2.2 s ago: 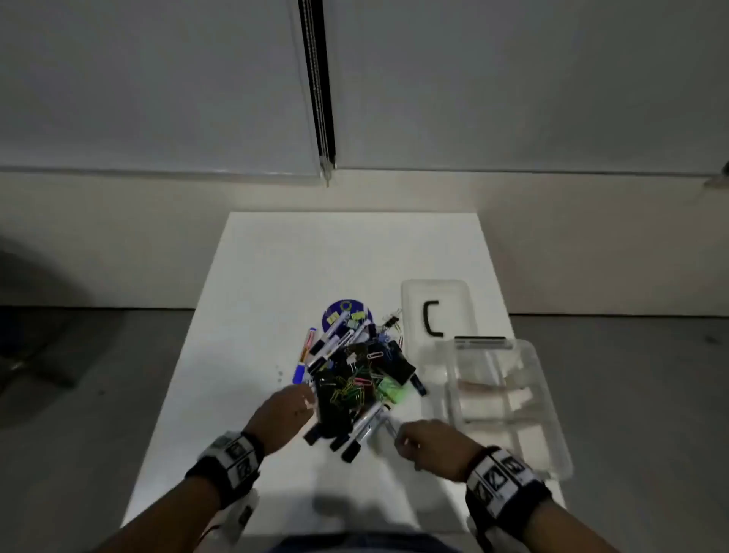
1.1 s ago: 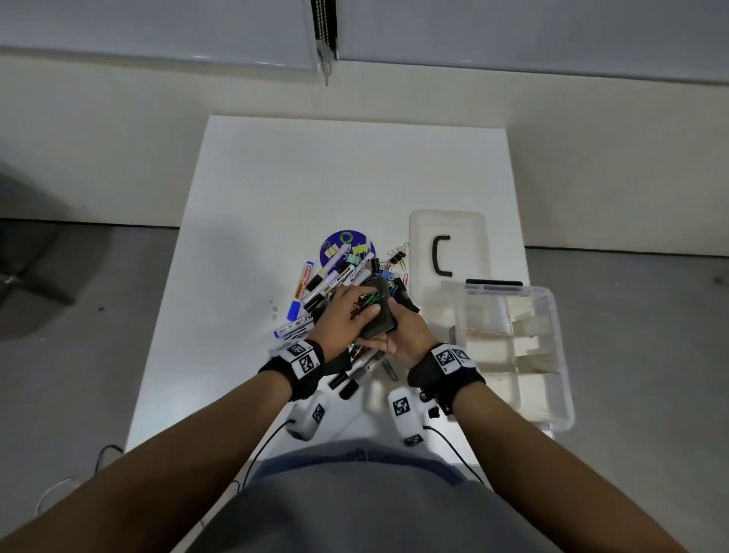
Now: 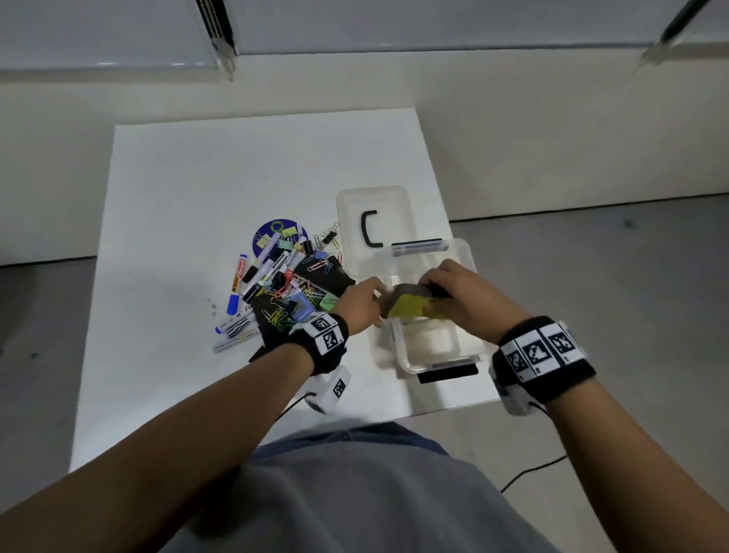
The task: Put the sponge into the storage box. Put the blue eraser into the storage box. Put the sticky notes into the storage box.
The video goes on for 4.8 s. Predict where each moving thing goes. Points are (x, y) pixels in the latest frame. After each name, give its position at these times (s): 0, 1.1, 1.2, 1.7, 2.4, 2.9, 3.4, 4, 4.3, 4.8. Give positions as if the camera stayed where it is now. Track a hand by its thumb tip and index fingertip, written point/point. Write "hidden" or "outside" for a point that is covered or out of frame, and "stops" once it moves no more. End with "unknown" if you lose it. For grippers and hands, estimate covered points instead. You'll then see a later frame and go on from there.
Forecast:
yellow sponge eraser with black felt: (412, 303) (398, 359) (398, 359) (398, 359) (398, 359) (398, 359) (398, 359) (398, 359) (398, 359) hidden
blue eraser with black felt: (273, 319) (277, 336) (273, 322) (269, 327) (284, 330) (299, 341) (388, 321) (407, 362) (402, 359) (413, 371)
purple and orange pack with black back: (327, 274) (327, 274) (327, 274) (327, 274) (327, 274) (327, 274) (327, 274) (317, 267) (327, 263) (376, 280)
left hand: (381, 302)/(385, 300) (280, 312)/(258, 287) (279, 338)/(253, 292) (271, 309)/(254, 307) (272, 304)/(271, 306) (292, 308)/(292, 313) (359, 276)/(365, 287) (329, 297)/(347, 277) (334, 281)/(330, 249) (389, 249)/(371, 243)
right hand: (427, 305)/(423, 293) (351, 307)/(359, 317) (315, 313)/(320, 321) (272, 357)/(299, 318) (299, 348)/(311, 315) (311, 348)/(319, 322) (404, 319)/(400, 308) (423, 349)/(410, 337) (423, 350)/(412, 342) (365, 294)/(390, 285)

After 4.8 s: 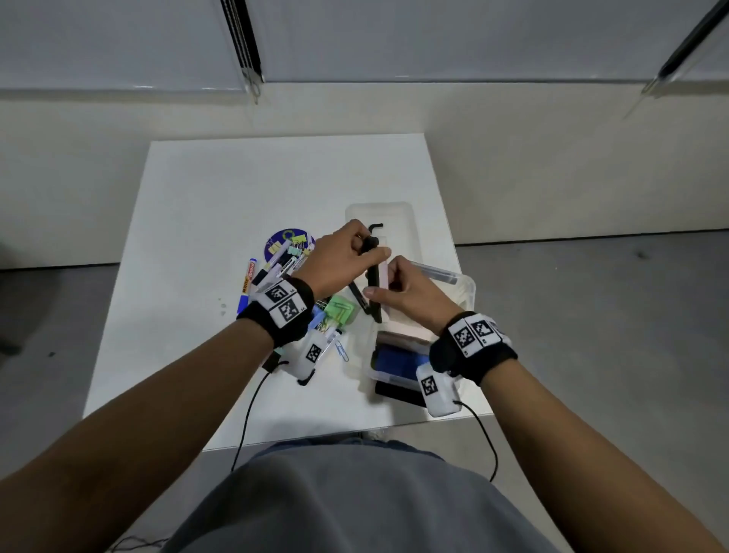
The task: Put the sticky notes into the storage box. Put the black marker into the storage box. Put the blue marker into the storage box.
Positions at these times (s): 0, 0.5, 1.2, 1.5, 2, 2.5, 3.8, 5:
purple and orange pack with black back: (375, 277) (407, 316) (396, 351) (416, 343) stops
bunch of white markers with black caps: (323, 348) (323, 348) (323, 348) (323, 348) (301, 371) (289, 338) (419, 323) (419, 323)
white marker with blue cap: (262, 313) (262, 313) (262, 313) (262, 313) (262, 313) (261, 310) hidden (421, 315)
left hand: (388, 248)/(372, 245) (385, 304)/(380, 306) (387, 297)/(375, 303) (316, 299)/(311, 297) (271, 349)/(257, 320) (271, 340)/(257, 329) (422, 312)/(421, 314) (270, 348)/(264, 335)
right hand: (364, 290)/(388, 284) (420, 335)/(427, 320) (407, 355)/(404, 352) (370, 320)/(369, 328) (306, 354)/(299, 336) (306, 328)/(297, 320) (468, 312)/(456, 281) (346, 294)/(355, 290)

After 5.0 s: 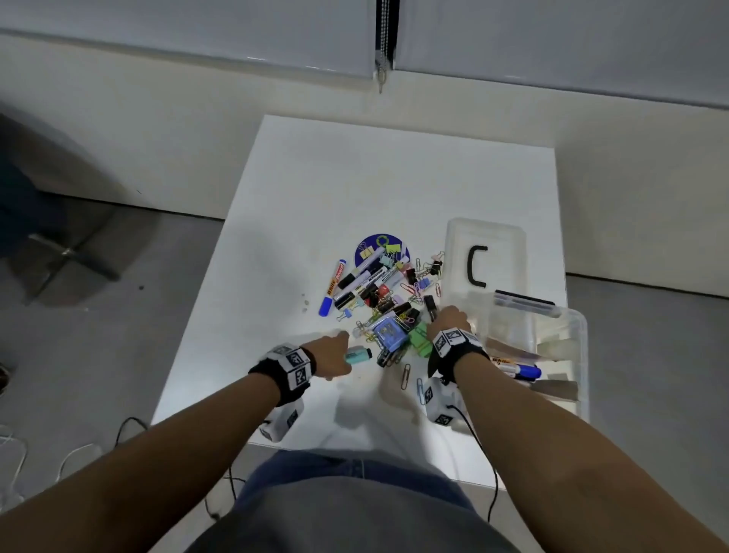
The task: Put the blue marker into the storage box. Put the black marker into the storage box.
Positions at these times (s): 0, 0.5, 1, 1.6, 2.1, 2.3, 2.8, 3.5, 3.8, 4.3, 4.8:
all-black marker: (432, 308) (419, 299) (424, 297) (493, 299) (495, 371) (510, 374) (510, 374) (510, 374) (510, 374) hidden hidden
blue marker with orange label: (333, 287) (340, 267) (339, 278) (437, 292) (495, 317) (511, 337) (512, 349) (514, 364) (514, 364) hidden hidden
teal highlighter: (358, 356) (335, 274) (334, 284) (428, 299) (483, 316) (499, 334) (510, 355) (523, 383) (523, 383) hidden hidden
bunch of slim white markers: (361, 275) (361, 275) (361, 275) (361, 275) (361, 275) (361, 275) (361, 275) (376, 264) (374, 269) (367, 270) (355, 276)
left hand: (348, 364)/(342, 348) (340, 291)/(323, 283) (339, 299)/(327, 293) (442, 316)/(434, 304) (499, 342)/(486, 330) (504, 358)/(498, 342) (535, 377)/(541, 367) (363, 278)/(361, 261) (365, 295)/(357, 269) (354, 288)/(346, 276) (346, 294)/(339, 286)
right hand: (435, 323)/(444, 320) (409, 311)/(418, 318) (418, 306)/(425, 308) (482, 290)/(480, 284) (514, 379)/(506, 370) (534, 354)/(532, 355) (576, 374)/(574, 335) (400, 323)/(391, 310) (385, 324)/(382, 303) (391, 297)/(389, 276) (393, 295)/(377, 275)

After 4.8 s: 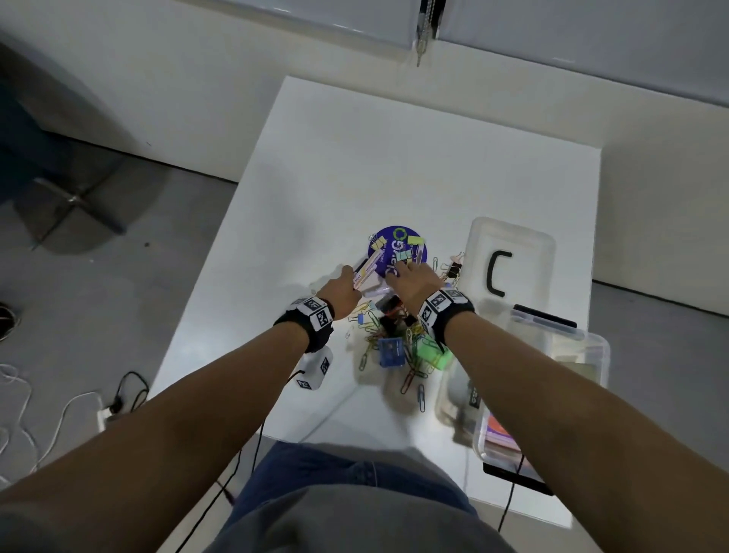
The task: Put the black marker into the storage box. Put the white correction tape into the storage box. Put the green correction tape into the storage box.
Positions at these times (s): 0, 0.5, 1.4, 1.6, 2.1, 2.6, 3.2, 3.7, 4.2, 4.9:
bunch of slim white markers: (367, 271) (369, 261) (527, 346) (552, 382) (556, 407) (535, 390) stops
small blue plastic case: (392, 351) (392, 351) (392, 351) (392, 351) (392, 351) (392, 351) (396, 343) (466, 362) (512, 447) (500, 450)
small green plastic case: (433, 352) (433, 352) (433, 352) (433, 352) (433, 352) (414, 346) (427, 331) (499, 361) (517, 428) (516, 428)
left hand: (356, 290)/(349, 281) (366, 288)/(363, 283) (504, 365)/(503, 351) (524, 386)/(522, 377) (539, 408)/(566, 394) (407, 347)/(405, 329) (396, 357)/(399, 326) (472, 381)/(474, 345) (504, 453)/(516, 428) (493, 437)/(488, 442)
right hand: (405, 298)/(391, 274) (418, 292)/(419, 276) (546, 408)/(539, 391) (601, 424)/(608, 391) (598, 427)/(600, 382) (439, 364)/(436, 346) (423, 350)/(455, 325) (511, 383)/(519, 364) (549, 452)/(541, 436) (555, 452)/(543, 443)

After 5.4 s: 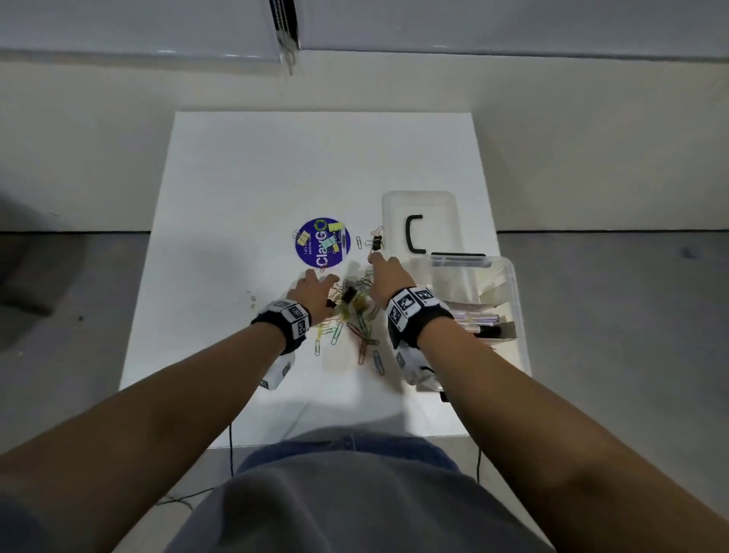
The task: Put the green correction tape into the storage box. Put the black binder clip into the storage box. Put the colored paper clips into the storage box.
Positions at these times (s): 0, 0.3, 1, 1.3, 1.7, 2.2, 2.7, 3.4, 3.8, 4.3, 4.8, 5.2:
black binder clip: (331, 303) (335, 301) (323, 267) (335, 271) (352, 289) (352, 270) (435, 287) hidden hidden hidden hidden hidden
black binder clip: hidden hidden hidden hidden hidden (422, 276) (448, 283) hidden hidden hidden hidden hidden
black binder clip: (377, 242) (377, 242) (377, 242) (377, 242) (377, 242) (377, 242) (377, 242) hidden hidden hidden hidden (456, 257)
small pastel binder clips: (329, 242) (329, 242) (329, 242) (329, 242) (329, 242) (329, 242) (329, 242) (329, 242) (329, 242) (329, 242) (343, 251) (432, 258)
left hand: (333, 310)/(333, 279) (325, 303)/(327, 291) (326, 273)/(316, 280) (336, 279)/(340, 265) (347, 300)/(356, 279) (352, 274)/(356, 267) (430, 263)/(437, 252) (320, 249)/(311, 221) (306, 250)/(308, 244) (330, 225)/(323, 222) (339, 253)/(331, 248) (429, 261)/(425, 253)
right hand: (380, 285)/(374, 264) (370, 289)/(368, 267) (366, 283)/(377, 294) (368, 288)/(379, 280) (367, 296)/(376, 282) (409, 273)/(410, 267) (475, 266)/(462, 258) (371, 252)/(374, 239) (366, 260)/(374, 243) (343, 270)/(352, 263) (364, 272)/(360, 265) (452, 263)/(448, 256)

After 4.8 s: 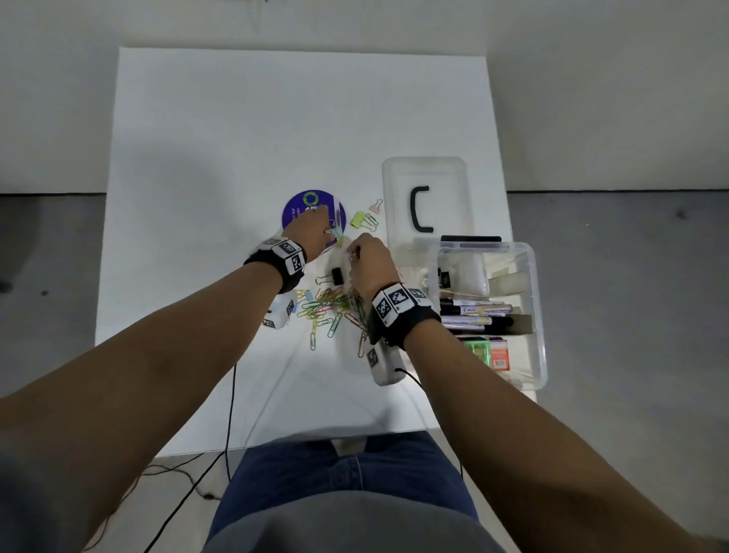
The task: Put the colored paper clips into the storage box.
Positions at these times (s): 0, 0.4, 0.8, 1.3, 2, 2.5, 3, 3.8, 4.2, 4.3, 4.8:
small pastel binder clips: (335, 231) (446, 252) hidden hidden hidden hidden hidden hidden hidden (445, 280) (445, 280)
left hand: (330, 234)/(321, 228) (441, 255)/(437, 245) (447, 268)/(457, 244) (334, 246)/(336, 239) (280, 268)/(286, 265) (296, 308)/(286, 307) (291, 307)/(281, 299) (459, 278)/(456, 269) (332, 258)/(344, 257) (302, 279)/(313, 274) (299, 291)/(304, 289)
right hand: (361, 260)/(356, 251) (465, 253)/(459, 244) (475, 268)/(466, 244) (361, 226)/(355, 210) (355, 237)/(357, 227) (326, 280)/(339, 264) (349, 283)/(347, 273) (476, 279)/(461, 261) (410, 284)/(403, 270) (374, 309)/(367, 288) (367, 343)/(361, 312)

